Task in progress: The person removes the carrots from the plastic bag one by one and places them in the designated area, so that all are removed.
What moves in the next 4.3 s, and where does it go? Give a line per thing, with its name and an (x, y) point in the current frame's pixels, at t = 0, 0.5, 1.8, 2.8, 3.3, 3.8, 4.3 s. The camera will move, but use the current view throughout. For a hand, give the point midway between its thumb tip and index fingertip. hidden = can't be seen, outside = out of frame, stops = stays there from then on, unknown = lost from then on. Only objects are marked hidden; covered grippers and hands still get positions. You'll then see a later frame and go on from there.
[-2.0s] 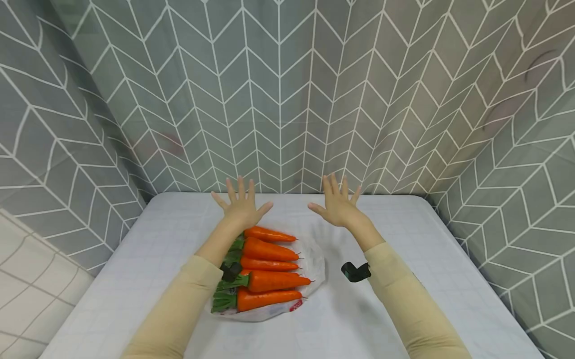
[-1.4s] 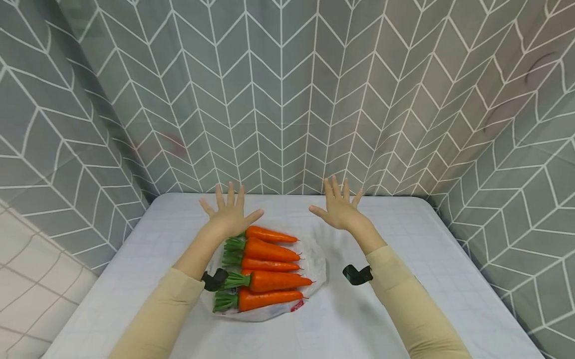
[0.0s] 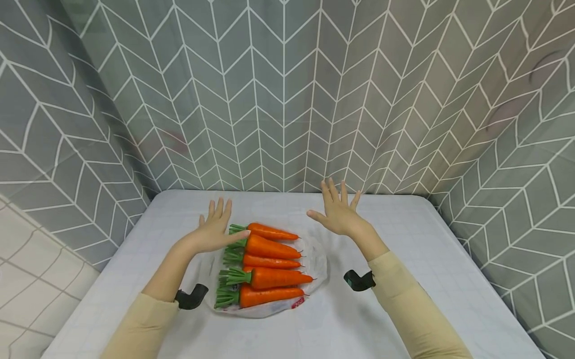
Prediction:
left hand: (235, 216) (224, 224) (209, 245) (214, 257) (215, 265) stops

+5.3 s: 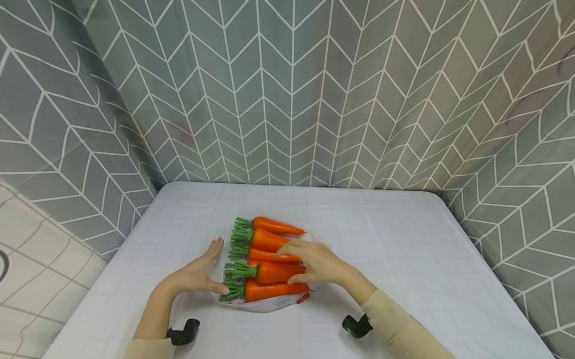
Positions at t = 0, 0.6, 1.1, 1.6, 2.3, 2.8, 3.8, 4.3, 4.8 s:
orange carrot with green top: (279, 273) (278, 272) (279, 270) (284, 256) (300, 250) (315, 245) (348, 233) (371, 229) (384, 228)
right hand: (279, 273) (277, 276) (276, 273) (284, 259) (300, 252) (317, 248) (351, 237) (372, 233) (387, 231)

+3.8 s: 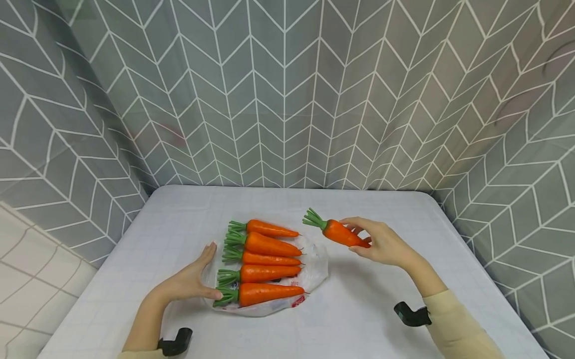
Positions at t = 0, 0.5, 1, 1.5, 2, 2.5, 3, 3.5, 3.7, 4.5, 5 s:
orange carrot with green top: (342, 234) (365, 230) (379, 229) (392, 226) stops
right hand: (345, 238) (366, 234) (380, 232) (393, 227) (393, 226) (393, 230) (392, 230) (393, 229) (393, 229) (390, 223) (374, 219)

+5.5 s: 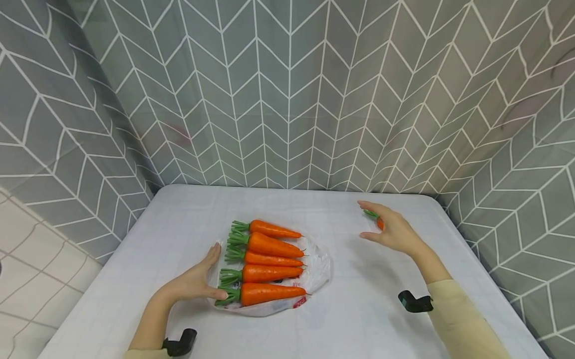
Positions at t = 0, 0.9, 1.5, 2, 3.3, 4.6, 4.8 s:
orange carrot with green top: (270, 245) (270, 245) (270, 245) (270, 245) (269, 245) (288, 235) (296, 232)
right hand: (359, 220) (321, 230) (296, 236) (281, 239) (270, 246) (293, 242) (301, 239)

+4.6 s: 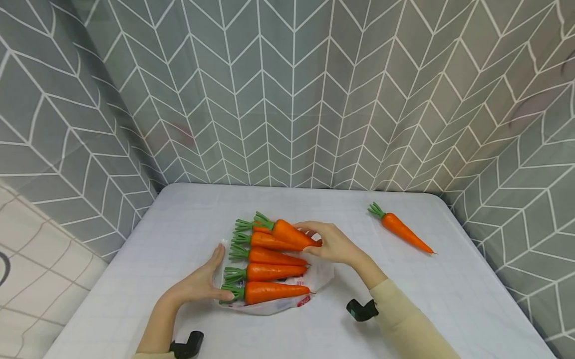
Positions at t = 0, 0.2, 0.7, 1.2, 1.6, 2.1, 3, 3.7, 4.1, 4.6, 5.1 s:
orange carrot with green top: (292, 234) (299, 231) (313, 229) (333, 228) (347, 228) (364, 231) (389, 239) (393, 243) stops
right hand: (297, 241) (305, 238) (318, 235) (338, 235) (352, 235) (369, 238) (393, 245) (399, 249) (400, 246) (400, 244) (382, 242)

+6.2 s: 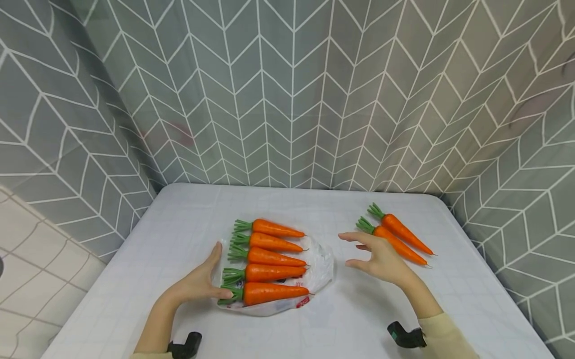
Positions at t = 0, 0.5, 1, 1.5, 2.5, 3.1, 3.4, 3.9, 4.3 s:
orange carrot with green top: (269, 293) (269, 293) (269, 293) (269, 293) (269, 293) (269, 291) (270, 291) (276, 275) (291, 260)
right hand: (342, 253) (323, 257) (302, 261) (287, 270) (271, 284) (272, 295) (273, 293) (282, 278) (297, 264)

